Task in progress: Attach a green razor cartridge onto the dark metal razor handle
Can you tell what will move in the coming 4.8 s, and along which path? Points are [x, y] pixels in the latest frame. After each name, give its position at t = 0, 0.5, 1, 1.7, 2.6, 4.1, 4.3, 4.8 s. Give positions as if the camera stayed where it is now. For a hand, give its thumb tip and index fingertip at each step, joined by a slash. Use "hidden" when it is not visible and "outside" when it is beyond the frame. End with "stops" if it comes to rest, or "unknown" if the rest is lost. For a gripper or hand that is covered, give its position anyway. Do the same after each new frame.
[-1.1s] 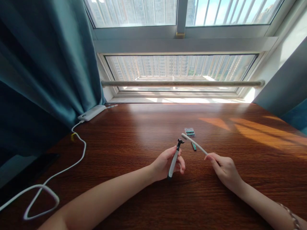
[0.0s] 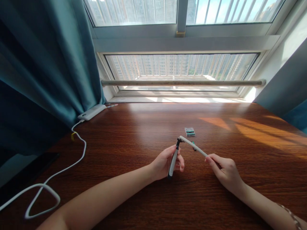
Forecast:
dark metal razor handle: [175, 158] [174, 159] [176, 158] [172, 154] [172, 152] [171, 148] [172, 146] [175, 147]
left hand: [175, 146]/[179, 154] [176, 146]/[179, 154] [176, 145]/[180, 151] [174, 145]/[177, 150] [175, 154]/[179, 155] [177, 148]/[179, 146] [175, 146]/[179, 142] [177, 149]/[180, 145]
right hand: [208, 161]/[207, 164] [208, 161]/[207, 164] [209, 160]/[208, 163] [209, 163]/[207, 165] [211, 164]/[208, 165] [213, 161]/[211, 159] stops

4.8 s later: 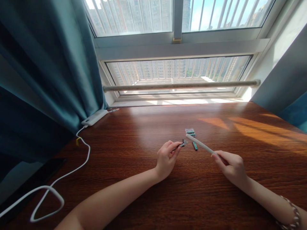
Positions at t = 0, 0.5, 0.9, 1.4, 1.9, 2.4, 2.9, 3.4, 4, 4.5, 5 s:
dark metal razor handle: [177, 147] [175, 147] [175, 149] [175, 149] [175, 150] [174, 154] [175, 156] [181, 163] [175, 159] [172, 155] [173, 156]
white toothbrush: [205, 147] [204, 148] [204, 151] [202, 152] [204, 147] [203, 152] [202, 150] [203, 147] [201, 150] [199, 152] [201, 150]
left hand: [179, 149]/[182, 145] [179, 149]/[181, 145] [179, 150]/[180, 146] [179, 152]/[181, 147] [179, 153]/[181, 148] [178, 155]/[181, 151] [174, 144]/[178, 148] [179, 148]/[181, 154] [178, 146]/[183, 151] [178, 146]/[181, 148] [177, 147]/[181, 148]

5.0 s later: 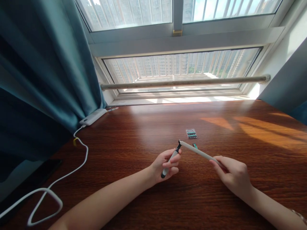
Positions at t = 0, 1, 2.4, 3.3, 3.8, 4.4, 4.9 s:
dark metal razor handle: [171, 160] [171, 162] [174, 163] [170, 147] [170, 148] [170, 149] [162, 149]
white toothbrush: [202, 154] [201, 155] [203, 156] [208, 143] [207, 144] [208, 143] [214, 141]
left hand: [176, 150]/[180, 153] [176, 151]/[181, 155] [179, 156]/[182, 156] [174, 148]/[174, 148] [173, 148]/[173, 147] [175, 150]/[174, 145] [199, 156]/[195, 143]
right hand: [213, 164]/[213, 163] [211, 164]/[210, 165] [213, 166]/[212, 170] [216, 152]/[214, 158] [216, 152]/[214, 159] [216, 151]/[214, 158] [221, 150]/[217, 155]

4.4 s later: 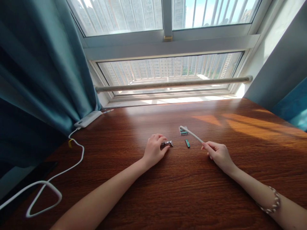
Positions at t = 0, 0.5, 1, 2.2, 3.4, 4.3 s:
dark metal razor handle: [163, 144] [156, 144] stops
white toothbrush: [197, 138] [202, 135] [201, 135] [191, 154] [191, 155] [191, 150]
green razor cartridge: [188, 143] [188, 143] [183, 140] [170, 149] [173, 151] [168, 143]
left hand: [168, 146]/[167, 141] [190, 150]/[186, 139] [188, 147]/[185, 137] [172, 155]/[171, 144] [175, 159]/[174, 146] [165, 141]/[173, 144]
right hand: [204, 144]/[203, 151] [207, 142]/[205, 148] [208, 143]/[205, 148] [199, 158]/[198, 158] [200, 159]/[199, 158] [201, 156]/[200, 155]

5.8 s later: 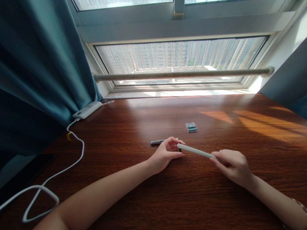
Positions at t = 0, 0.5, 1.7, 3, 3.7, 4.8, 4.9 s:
green razor cartridge: [180, 148] [180, 148] [178, 145] [177, 141] [175, 139] [179, 146] [179, 146]
left hand: [184, 157]/[179, 145] [185, 157]/[180, 146] [180, 151]/[178, 142] [174, 143]/[178, 140] [170, 137]/[179, 141] [181, 153]/[181, 142] [182, 153]/[182, 143]

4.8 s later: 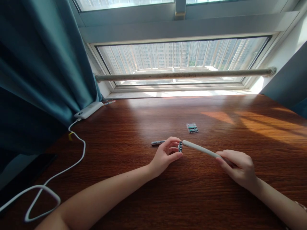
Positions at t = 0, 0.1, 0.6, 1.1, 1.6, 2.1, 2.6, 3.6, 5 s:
left hand: [182, 154]/[182, 143] [183, 154]/[183, 144] [184, 156]/[183, 145] [185, 156]/[183, 145] [185, 160]/[184, 145] [185, 159]/[184, 147] [185, 158]/[183, 147] [184, 153]/[185, 148] [183, 154]/[187, 148]

